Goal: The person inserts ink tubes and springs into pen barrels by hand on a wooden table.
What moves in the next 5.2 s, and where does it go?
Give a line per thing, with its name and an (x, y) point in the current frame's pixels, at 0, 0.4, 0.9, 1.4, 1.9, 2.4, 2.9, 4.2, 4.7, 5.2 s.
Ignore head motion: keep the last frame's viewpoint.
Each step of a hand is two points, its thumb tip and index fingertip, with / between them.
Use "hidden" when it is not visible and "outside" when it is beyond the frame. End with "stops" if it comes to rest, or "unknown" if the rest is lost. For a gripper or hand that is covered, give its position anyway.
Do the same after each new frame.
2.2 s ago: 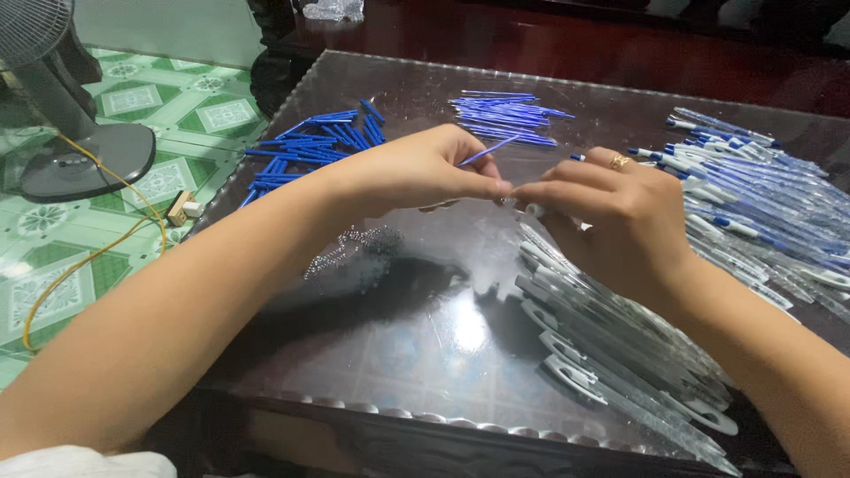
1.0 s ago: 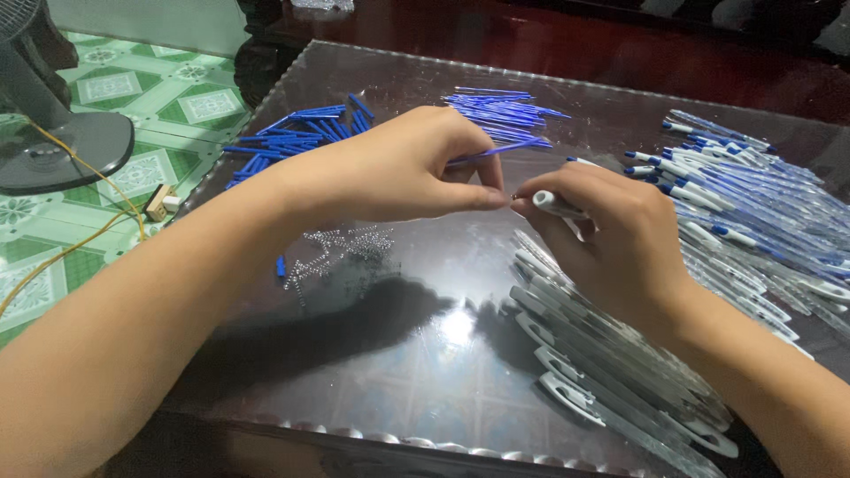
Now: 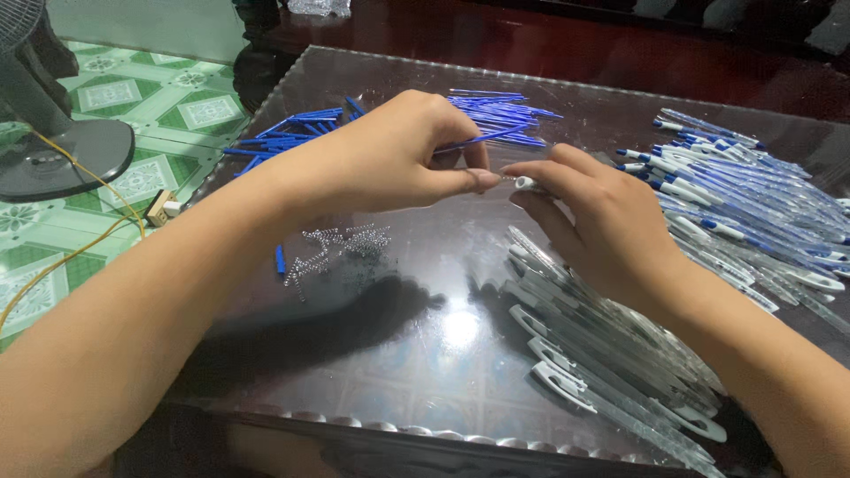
clear pen barrel with white clip: (534, 187) (528, 198) (561, 201) (559, 185) (558, 175) (564, 153) (567, 172) (557, 182) (544, 176) (546, 188)
blue ink tube: (481, 139) (494, 156) (508, 133) (496, 1) (503, 69) (517, 113) (513, 140) (489, 160) (496, 162) hidden
blue pen plunger: hidden hidden hidden hidden hidden hidden hidden (445, 156) (462, 156) (508, 163)
left hand: (497, 183)/(473, 193) (509, 199)/(481, 205) (554, 160)/(494, 194) (485, 18)/(509, 44) (510, 51)/(502, 45) (518, 147)/(519, 76) (311, 199)/(317, 182) (423, 166)/(441, 161) (455, 163)/(468, 162) (516, 191)/(498, 161)
right hand: (520, 199)/(509, 171) (512, 209)/(500, 185) (519, 202)/(512, 199) (527, 183)/(499, 153) (535, 177)/(508, 152) (554, 164)/(536, 142) (545, 177)/(528, 156) (539, 184)/(519, 162) (546, 177)/(524, 162) (533, 195)/(518, 155)

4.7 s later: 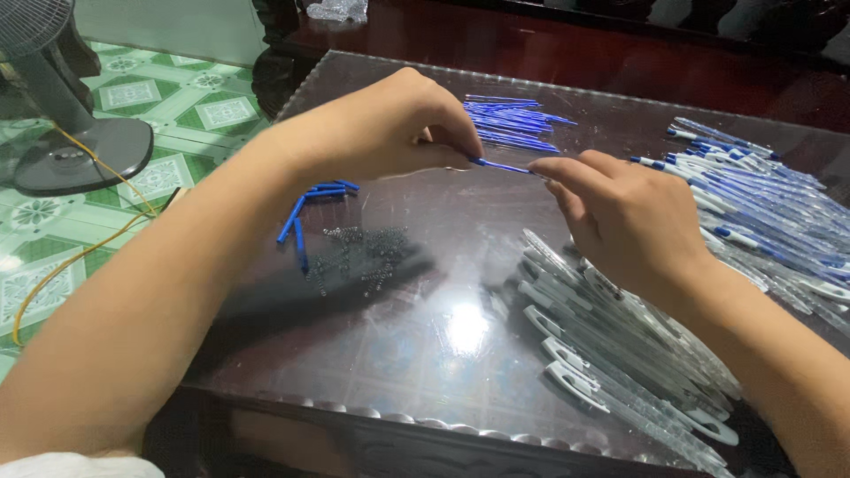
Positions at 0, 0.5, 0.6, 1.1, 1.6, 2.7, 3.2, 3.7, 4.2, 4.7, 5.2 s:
clear pen barrel with white clip: (555, 182) (558, 194) (550, 183) (594, 166) (596, 176) (691, 217) hidden hidden hidden hidden hidden
blue pen plunger: (475, 161) (521, 168) (494, 158) (512, 154) (519, 162) (621, 203) hidden hidden hidden hidden hidden
clear pen barrel with white clip: hidden hidden hidden hidden hidden (623, 229) (623, 229) (616, 221) (629, 175) (611, 154) (598, 152)
left hand: (468, 167)/(480, 166) (528, 195)/(511, 166) (525, 188)/(484, 150) (492, 169)/(464, 161) (530, 173)/(482, 161) (445, 162)/(402, 148) (447, 171)/(408, 155) (444, 172)/(409, 159) (485, 141)/(490, 134) (502, 143)/(508, 136) (545, 67)/(544, 24)
right hand: (557, 183)/(535, 168) (544, 200)/(531, 161) (556, 189)/(538, 151) (559, 178)/(579, 160) (559, 185)/(579, 164) (665, 219)/(682, 219) (673, 218)/(687, 211) (618, 218)/(617, 222) (622, 171)/(619, 155) (604, 172)/(612, 145) (588, 144)/(589, 170)

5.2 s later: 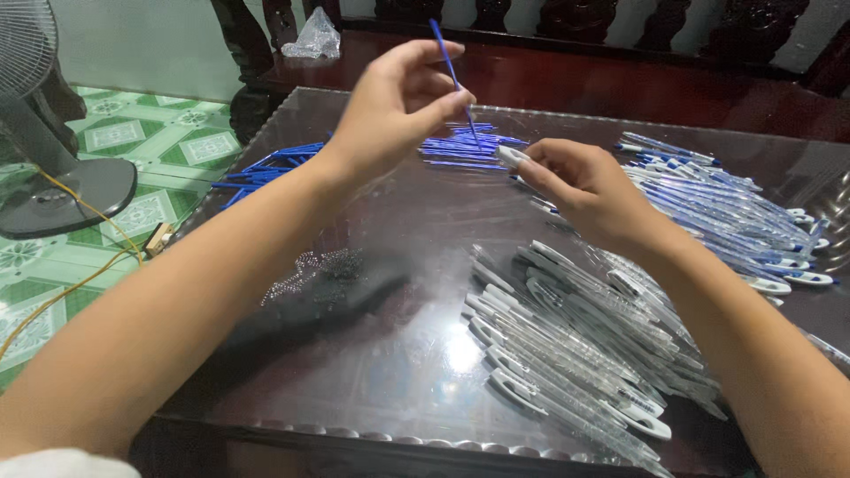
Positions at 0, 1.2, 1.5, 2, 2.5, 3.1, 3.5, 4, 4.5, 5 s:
clear pen barrel with white clip: (534, 173) (514, 195) (509, 200) (505, 202) (507, 199) (508, 198) (512, 202) (520, 197) (516, 189) (537, 175)
blue ink tube: (454, 80) (377, 223) (386, 211) (431, 160) (458, 147) (427, 110) (445, 118) (437, 117) (470, 135) (496, 136)
small metal spring: hidden hidden (368, 245) (452, 191) (474, 194) hidden hidden hidden hidden hidden
left hand: (471, 100)/(468, 62) (355, 252)/(338, 244) (363, 237)/(350, 234) (452, 196)/(441, 202) (476, 197)/(465, 194) (426, 73)/(480, 89) (451, 96)/(491, 118) (442, 96)/(476, 122) (498, 156)/(518, 112) (310, 184)/(314, 180)
right hand: (519, 166)/(524, 189) (502, 205)/(501, 211) (502, 210)/(494, 210) (494, 214)/(486, 213) (493, 213)/(482, 208) (494, 201)/(488, 203) (496, 198)/(491, 202) (503, 189)/(495, 194) (496, 199)/(487, 163) (518, 179)/(507, 150)

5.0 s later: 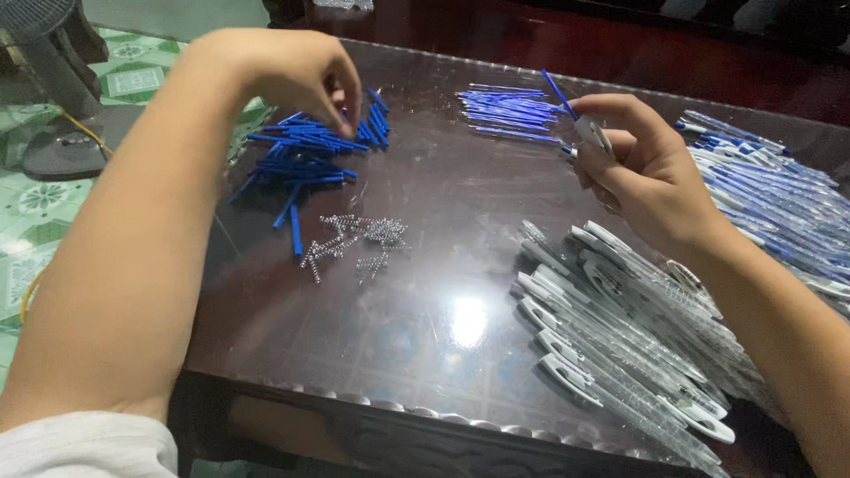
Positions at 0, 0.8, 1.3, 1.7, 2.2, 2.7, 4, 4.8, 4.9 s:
clear pen barrel with white clip: (598, 143) (578, 160) (580, 159) (582, 162) (583, 160) (570, 153) (580, 155) stops
blue ink tube: (559, 96) (531, 132) (523, 131) (521, 134) (521, 135) (538, 137) hidden hidden hidden
blue pen plunger: hidden (398, 155) (492, 117) (493, 119) (495, 122) (527, 138) (529, 145) hidden hidden
left hand: (346, 137)/(350, 134) (394, 162)/(393, 156) (486, 124)/(489, 124) (484, 122)/(489, 123) (483, 122)/(491, 124) (517, 145)/(526, 142) (528, 151)/(499, 164) (545, 136)/(500, 184) (545, 135)/(499, 185)
right hand: (579, 146)/(569, 112) (561, 175)/(538, 137) (562, 171)/(540, 139) (561, 174)/(538, 142) (564, 174)/(540, 144) (566, 172)/(545, 134) stops

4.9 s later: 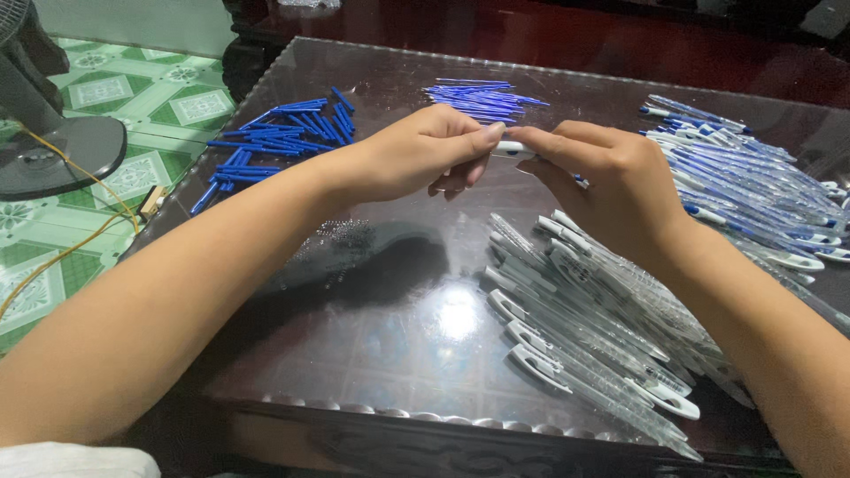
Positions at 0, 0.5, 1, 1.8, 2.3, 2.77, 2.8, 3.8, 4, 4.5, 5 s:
clear pen barrel with white clip: (545, 154) (538, 146) (566, 133) (567, 132) (613, 117) hidden hidden hidden hidden hidden hidden
clear pen barrel with white clip: hidden hidden hidden hidden hidden hidden hidden (625, 208) (607, 204) (568, 215) (560, 216)
left hand: (508, 131)/(466, 184) (502, 121)/(474, 161) (516, 82)/(495, 169) (493, 116)/(474, 105) (364, 132)/(327, 123) (371, 172)/(290, 170) (373, 169)/(299, 168) (335, 232)/(341, 218) (337, 228)/(340, 222) (345, 216)/(340, 210) (344, 199)/(344, 197)
right hand: (531, 162)/(512, 135) (536, 150)/(522, 124) (540, 144)/(548, 102) (537, 142)/(532, 115) (600, 130)/(608, 117) (662, 151)/(658, 145) (665, 170)/(667, 166) (624, 229)/(660, 223) (596, 224)/(623, 212) (561, 226)/(567, 206) (547, 228)/(560, 207)

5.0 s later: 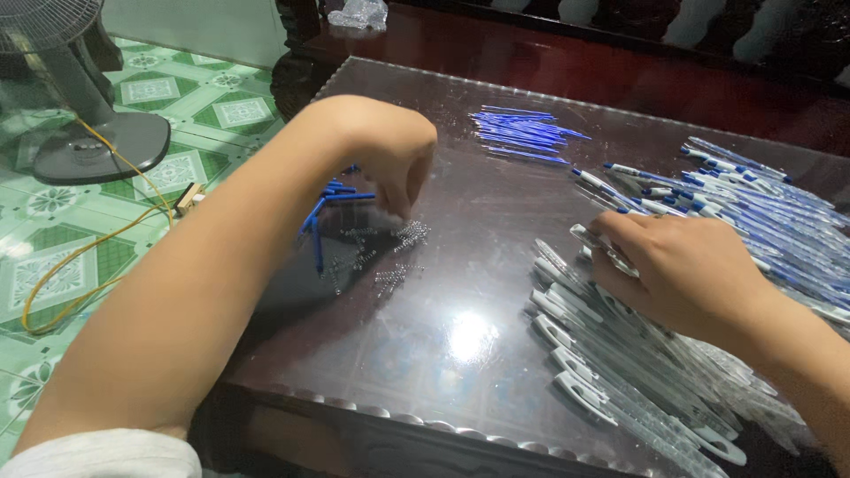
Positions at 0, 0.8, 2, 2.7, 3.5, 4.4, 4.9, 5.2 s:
clear pen barrel with white clip: (606, 248) (610, 220) (679, 191) (675, 189) (578, 200) (591, 185) (605, 186) (597, 192)
small metal spring: (402, 220) (598, 174) hidden hidden hidden hidden hidden hidden
blue ink tube: hidden hidden hidden hidden (544, 67) (547, 121) (557, 136) (550, 152)
left hand: (399, 214)/(398, 212) (603, 170)/(607, 164) (512, 145)/(520, 152) (514, 126)/(521, 125) (558, 100)/(555, 100) (585, 162)/(583, 155) (524, 178)/(501, 193) (368, 200)/(374, 187)
right hand: (592, 259)/(605, 240) (606, 229)/(599, 203) (678, 153)/(672, 145) (673, 154)/(669, 152) (571, 189)/(548, 191) (580, 192)/(576, 165) (583, 194)/(569, 147) (576, 201)/(563, 161)

